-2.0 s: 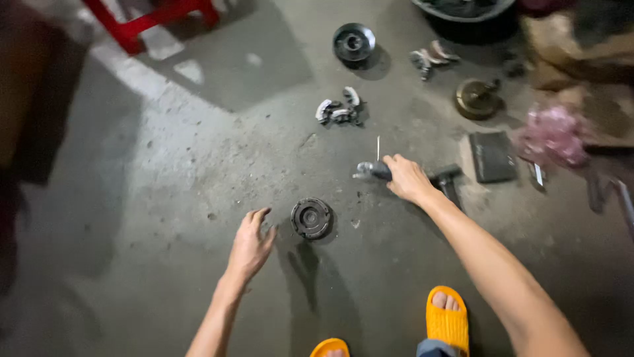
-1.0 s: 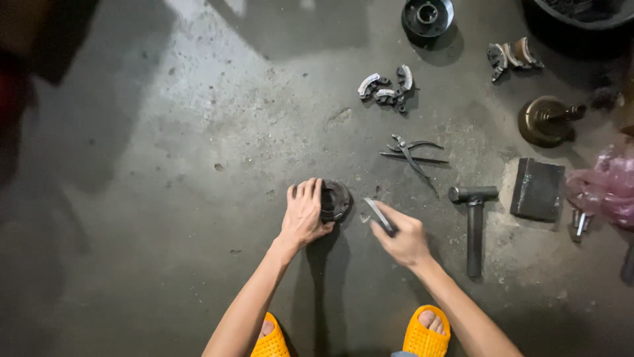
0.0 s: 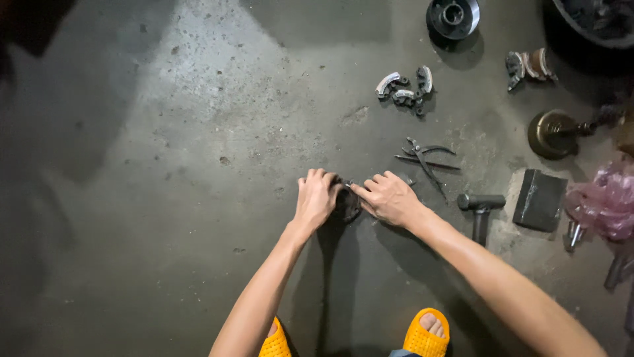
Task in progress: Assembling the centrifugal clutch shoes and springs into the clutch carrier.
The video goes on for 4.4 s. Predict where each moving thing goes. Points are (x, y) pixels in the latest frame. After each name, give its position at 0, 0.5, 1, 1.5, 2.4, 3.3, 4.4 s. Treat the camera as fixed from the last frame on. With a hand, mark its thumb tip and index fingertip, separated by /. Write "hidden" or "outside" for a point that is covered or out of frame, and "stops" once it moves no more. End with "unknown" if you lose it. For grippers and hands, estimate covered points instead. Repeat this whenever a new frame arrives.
black-handled prying tool: (367, 194) (378, 198) (388, 202) (410, 205) (367, 194) (408, 186) (384, 184)
left hand: (342, 188)/(335, 178) (343, 187)/(339, 186) (338, 183)/(341, 178) (310, 158)/(311, 155) (351, 221)/(332, 176) (348, 192)/(343, 188) (342, 188)/(342, 187)
right hand: (360, 196)/(354, 186) (367, 196)/(359, 188) (383, 202)/(384, 199) (407, 207)/(404, 207) (362, 198)/(358, 186) (365, 205)/(357, 190) (380, 188)/(380, 188)

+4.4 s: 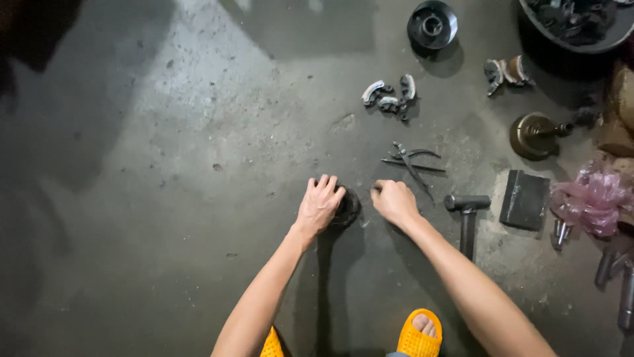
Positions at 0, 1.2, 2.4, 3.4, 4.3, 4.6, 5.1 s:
dark clutch carrier plate: (346, 207) (340, 199) (349, 202) (347, 189) (331, 194) stops
black-handled prying tool: (377, 188) (404, 189) (416, 209) stops
steel hammer: (468, 220) (468, 220) (468, 220) (481, 205) (359, 201) (376, 188) (379, 185)
flat three-tab retaining ring: (345, 205) (340, 197) hidden (347, 187) (330, 193) (330, 194) (321, 145)
left hand: (337, 194)/(337, 193) (342, 220)/(321, 180) (341, 184)/(340, 181) (350, 198)/(318, 154) (337, 217)/(319, 170) (328, 192)/(329, 173) (315, 144)/(319, 126)
right hand: (375, 193)/(375, 193) (358, 194)/(353, 186) (356, 191)/(354, 188) (466, 217)/(478, 210) (361, 224)/(363, 205) (375, 209)/(378, 191) (374, 205)/(380, 189)

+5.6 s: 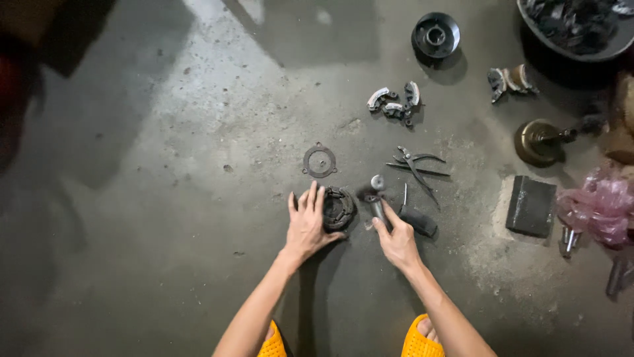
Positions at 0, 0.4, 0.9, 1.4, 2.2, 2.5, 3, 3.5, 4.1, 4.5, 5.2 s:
steel hammer: (377, 202) (343, 224) (357, 219) (483, 175) (479, 192) stops
thin metal rod: (419, 170) (419, 170) (419, 170) (419, 170) (419, 170) (419, 170) (414, 167) (394, 190) (364, 223) (356, 220) (340, 267)
worn dark clutch shoe: hidden hidden hidden hidden (329, 186) (327, 195) (311, 194) (312, 190) (322, 198) (321, 202) (354, 245)
left hand: (341, 237)/(322, 188) (346, 234)/(322, 185) (338, 231)/(321, 179) (322, 201)/(315, 174) (334, 189)/(328, 175) (340, 200)/(331, 185) (318, 200)/(309, 187) (311, 195)/(309, 182) (319, 200)/(321, 179) (319, 205)/(320, 183) (347, 262)/(349, 241)
right hand: (377, 223)/(380, 204) (348, 243)/(349, 217) (352, 238)/(355, 213) (472, 194)/(482, 180) (345, 207)/(343, 186) (335, 209)/(335, 203) (389, 167)/(389, 166) (421, 203)/(430, 203) (404, 243)/(392, 237) (395, 241)/(384, 235) (345, 260)/(364, 256)

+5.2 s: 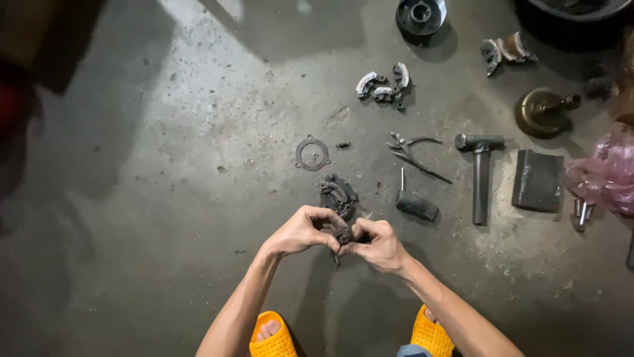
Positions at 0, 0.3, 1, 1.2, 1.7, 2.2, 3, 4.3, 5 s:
thin metal rod: (337, 258) (349, 226) (374, 165) (369, 180) (373, 198) (382, 191) (369, 193) hidden hidden
worn dark clutch shoe: (342, 234) (319, 185) (249, 192) stops
worn dark clutch shoe: hidden hidden hidden hidden (330, 187) (311, 190) (313, 191) (267, 192) (267, 192)
worn dark clutch shoe: hidden hidden hidden hidden hidden hidden hidden (342, 219) (317, 221)
left hand: (341, 252)/(343, 231) (327, 201)/(325, 182) (339, 204)/(337, 200) (334, 200)/(334, 196) (329, 187)/(331, 174) (309, 188)/(312, 177) (313, 195)/(313, 176) (311, 209)/(312, 201) (319, 222)/(313, 215)
right hand: (340, 251)/(360, 245) (344, 287)/(354, 275) (381, 168)/(374, 163) (373, 189)/(368, 185) (342, 191)/(343, 186) (360, 168)/(360, 174) (332, 196)/(333, 195) (360, 211)/(355, 201) (346, 226)/(352, 228)

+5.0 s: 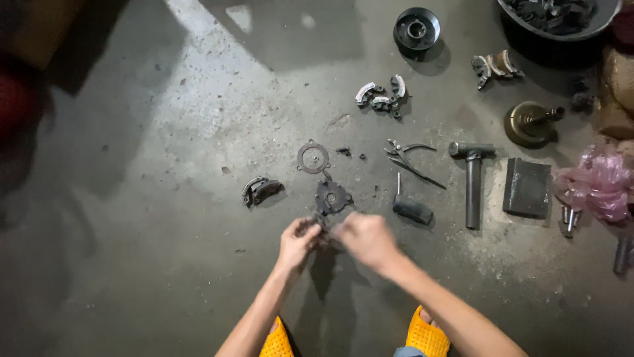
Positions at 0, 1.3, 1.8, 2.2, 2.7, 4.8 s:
thin metal rod: hidden hidden (371, 224) (386, 234) stops
worn dark clutch shoe: (253, 187) (253, 187) (253, 187) (271, 199) hidden hidden
worn dark clutch shoe: (267, 190) (267, 190) (267, 190) (281, 204) hidden hidden
worn dark clutch shoe: (315, 227) (292, 204) (240, 209) (263, 200) hidden hidden
left hand: (317, 228)/(311, 222) (302, 208)/(298, 198) (251, 212)/(242, 198) (276, 218)/(274, 195) (288, 239)/(299, 221) unknown
right hand: (343, 231)/(348, 233) (334, 215)/(340, 217) (371, 228)/(372, 224) (322, 223)/(320, 219) (300, 255)/(300, 209) (555, 59)/(556, 59)

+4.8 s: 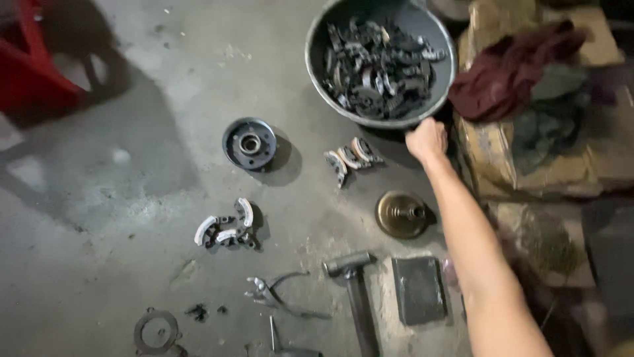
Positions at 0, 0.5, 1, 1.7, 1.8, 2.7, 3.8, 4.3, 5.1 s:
white-lined clutch shoe: (244, 212) (244, 212) (244, 212) (244, 212) (244, 212) hidden outside outside outside
metal pliers: (274, 293) (274, 293) (274, 293) (274, 293) (274, 293) (274, 293) (274, 293) (274, 293) outside
shiny metal socket: hidden (362, 166) (168, 164) hidden hidden hidden hidden hidden hidden
right hand: (414, 133)/(416, 130) (367, 177)/(375, 160) (293, 230)/(299, 196) outside outside outside outside outside outside

